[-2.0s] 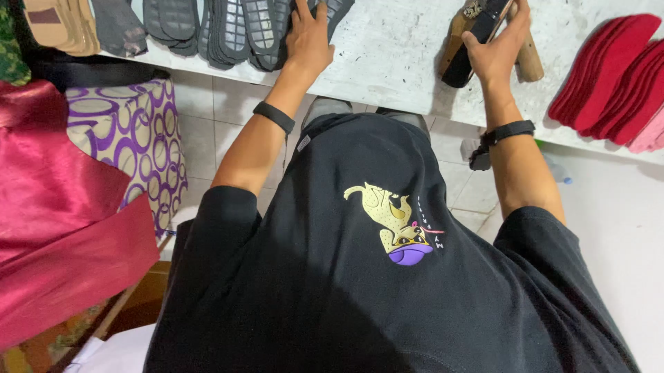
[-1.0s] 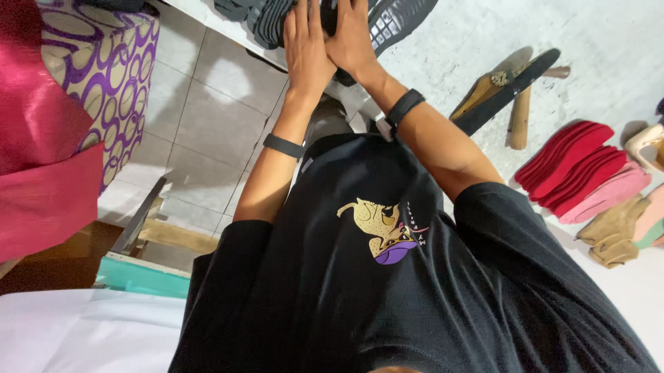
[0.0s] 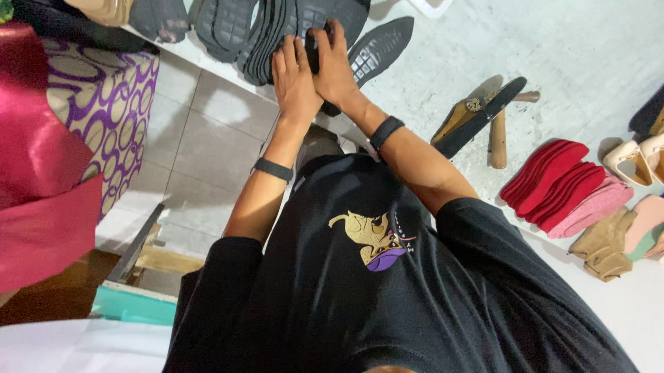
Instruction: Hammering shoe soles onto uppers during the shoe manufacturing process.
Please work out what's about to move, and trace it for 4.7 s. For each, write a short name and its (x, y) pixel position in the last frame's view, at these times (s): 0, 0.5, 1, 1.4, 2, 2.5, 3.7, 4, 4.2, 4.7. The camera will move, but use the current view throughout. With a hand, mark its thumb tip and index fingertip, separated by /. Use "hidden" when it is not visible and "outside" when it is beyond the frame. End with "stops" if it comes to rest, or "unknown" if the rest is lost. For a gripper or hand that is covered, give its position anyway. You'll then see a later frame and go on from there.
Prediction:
black shoe upper on wooden last: (476, 117) (476, 117) (476, 117) (476, 117) (466, 142) (459, 150) (455, 141) (451, 143) (457, 148) (458, 142)
black rubber sole with red logo: hidden hidden (333, 63) (478, 154) (497, 167) (490, 165) (482, 152) (478, 156) (484, 160) (484, 153)
left hand: (315, 79)/(296, 39) (316, 76)/(293, 37) (328, 79)/(323, 74) (457, 162)/(453, 154) (486, 158)/(506, 143) (477, 150)/(496, 137) (472, 131)/(503, 116) (468, 129)/(499, 113) (470, 148)/(513, 127) (479, 149)/(509, 134)
right hand: (303, 61)/(312, 28) (300, 64)/(308, 28) (340, 93)/(352, 49) (472, 166)/(517, 140) (488, 177)/(527, 166) (468, 187)/(508, 168) (447, 191)/(492, 166) (449, 199)/(493, 166) (451, 201)/(494, 168) (452, 191)/(489, 163)

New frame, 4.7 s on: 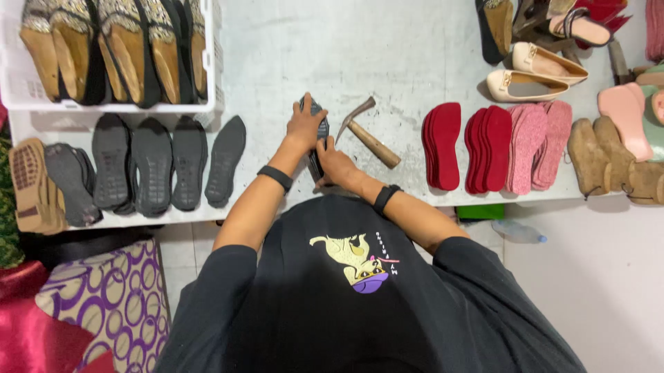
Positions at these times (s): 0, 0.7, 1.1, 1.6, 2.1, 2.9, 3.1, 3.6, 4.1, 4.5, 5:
black shoe upper on wooden last: (313, 147) (311, 145) (311, 144) (312, 142) (315, 147) (309, 155) (311, 151) (306, 143) (308, 141) (301, 135) (302, 135)
black rubber sole with red logo: (316, 139) (315, 137) (313, 136) (316, 138) (320, 142) (308, 149) (310, 145) (296, 142) (296, 149) (285, 149) (288, 149)
hammer with wooden handle: (368, 140) (368, 140) (368, 140) (368, 140) (371, 130) (332, 146) (334, 146) (364, 148) (365, 132) (359, 121) (348, 117)
left hand: (318, 139)/(327, 110) (304, 150)/(322, 111) (304, 138)/(321, 108) (303, 132)/(319, 104) (308, 145)/(315, 103) (305, 134)/(297, 116) (305, 132)/(307, 124) (292, 110)/(303, 117) (289, 107)/(306, 112) (284, 108)/(296, 114) (292, 111)/(298, 113)
right hand: (319, 188)/(322, 142) (316, 187)/(318, 141) (317, 185)/(318, 138) (340, 139)/(345, 117) (372, 141)/(370, 137) (319, 163)/(333, 156) (320, 162)/(334, 155) (340, 159)/(351, 160) (338, 153)/(349, 159) (326, 145)/(337, 157) (317, 140)/(323, 131)

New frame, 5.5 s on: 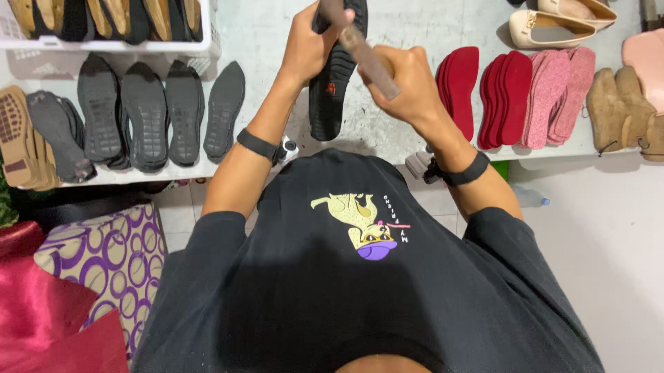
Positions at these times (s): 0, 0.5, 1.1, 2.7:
black shoe upper on wooden last: (336, 68) (338, 62) (328, 57) (334, 71)
black rubber sole with red logo: (332, 68) (330, 64) (323, 59) (331, 71)
hammer with wooden handle: (363, 54) (395, 31) (406, 65) (399, 109)
left hand: (349, 20)/(347, 20) (339, 12)/(344, 23) (323, 7)/(329, 8) (326, 20)/(328, 19)
right hand: (364, 70)/(368, 71) (371, 49)/(384, 54) (384, 80)/(398, 87) (380, 114)/(388, 116)

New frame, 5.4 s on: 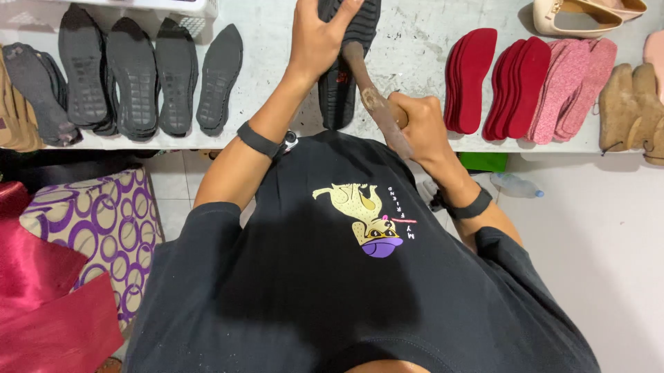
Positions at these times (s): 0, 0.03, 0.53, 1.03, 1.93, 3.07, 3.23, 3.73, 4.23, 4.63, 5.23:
black shoe upper on wooden last: (345, 57) (345, 57) (356, 67) (371, 78) (294, 66) (271, 61) (275, 50) (286, 54) (269, 43) (260, 58) (273, 57)
black rubber sole with red logo: (341, 59) (341, 59) (351, 69) (368, 78) (291, 66) (266, 58) (277, 50) (287, 54) (269, 43) (258, 60) (266, 60)
hammer with wooden handle: (380, 106) (382, 106) (436, 61) (405, 63) (352, 75) (315, 46) (326, 49) (303, 102) (325, 119) (344, 67) (351, 27)
right hand: (380, 115)/(394, 121) (381, 113)/(394, 120) (412, 80)/(423, 85) (412, 81)/(415, 81) (345, 98)/(357, 102) (260, 58)/(296, 64) (291, 54)/(304, 47) (295, 124)/(306, 123) (315, 142)/(328, 144) (320, 103)/(330, 103) (316, 38)/(332, 41)

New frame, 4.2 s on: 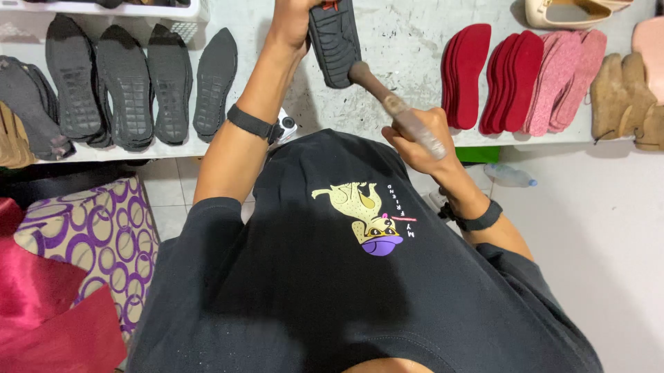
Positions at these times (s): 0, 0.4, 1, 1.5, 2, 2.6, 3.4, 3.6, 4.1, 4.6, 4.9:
black shoe upper on wooden last: (334, 33) (339, 47) (349, 46) (354, 43) (354, 46) (354, 62) (332, 65) (335, 67) (319, 66) (311, 56) (305, 55)
black rubber sole with red logo: (334, 33) (337, 49) (342, 50) (349, 46) (347, 50) (342, 69) (326, 67) (324, 70) (316, 64) (310, 56) (305, 55)
hammer with wooden handle: (397, 109) (431, 54) (455, 11) (383, 69) (387, 69) (448, 39) (384, 90) (413, 49) (384, 102) (364, 137) (355, 146)
left hand: outside (344, 35)/(347, 20) (346, 54)/(359, 19) (351, 63)/(357, 27) (349, 66)/(357, 9) (347, 81)/(356, 30) (331, 76)/(340, 26) (334, 80)/(343, 27) (323, 50)/(326, 41) (303, 25)/(304, 27) (307, 33)/(305, 22)
right hand: (386, 132)/(399, 134) (401, 91)/(410, 92) (414, 23)/(430, 26) (386, 89)/(397, 92) (393, 92)/(397, 89) (424, 72)/(426, 57) (387, 111)/(394, 108) (393, 75)/(399, 71) (389, 122)/(394, 120) (369, 154)/(381, 159) (359, 159)/(365, 158)

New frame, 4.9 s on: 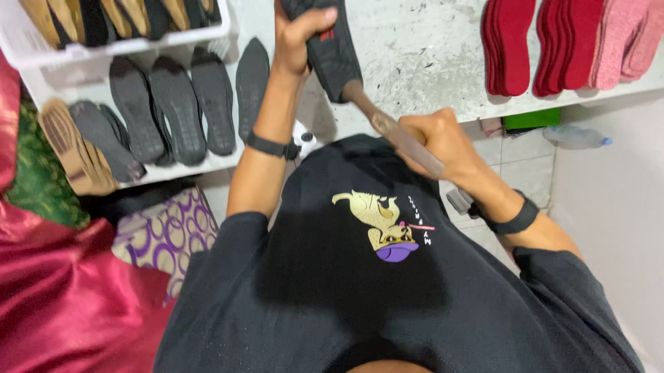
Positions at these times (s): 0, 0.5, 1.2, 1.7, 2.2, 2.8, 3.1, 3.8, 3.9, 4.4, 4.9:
black shoe upper on wooden last: (328, 37) (342, 47) (384, 18) (443, 7) (445, 7) (409, 10) (390, 19) (377, 26) (380, 27) (389, 30) (393, 29)
black rubber sole with red logo: (328, 37) (342, 47) (384, 14) (439, 8) (438, 8) (399, 17) (383, 24) (359, 35) (358, 41) (370, 39) (380, 35)
hammer with wooden handle: (390, 126) (366, 120) (456, 76) (496, 63) (530, 17) outside outside (419, 14) (435, 3) (438, 3) outside
left hand: (326, 14)/(323, 2) (346, 45)/(341, 7) outside outside outside (409, 3)/outside (397, 12)/outside (375, 29)/outside (375, 29)/outside (387, 11)/outside (396, 7)/outside
right hand: (396, 140)/(403, 138) (370, 141)/(380, 142) (454, 105)/(457, 102) (505, 76)/(518, 75) (527, 50)/(536, 45) outside (436, 4)/(445, 3) (420, 53)/(422, 43) (425, 43)/(435, 39) (441, 27)/(452, 22) outside

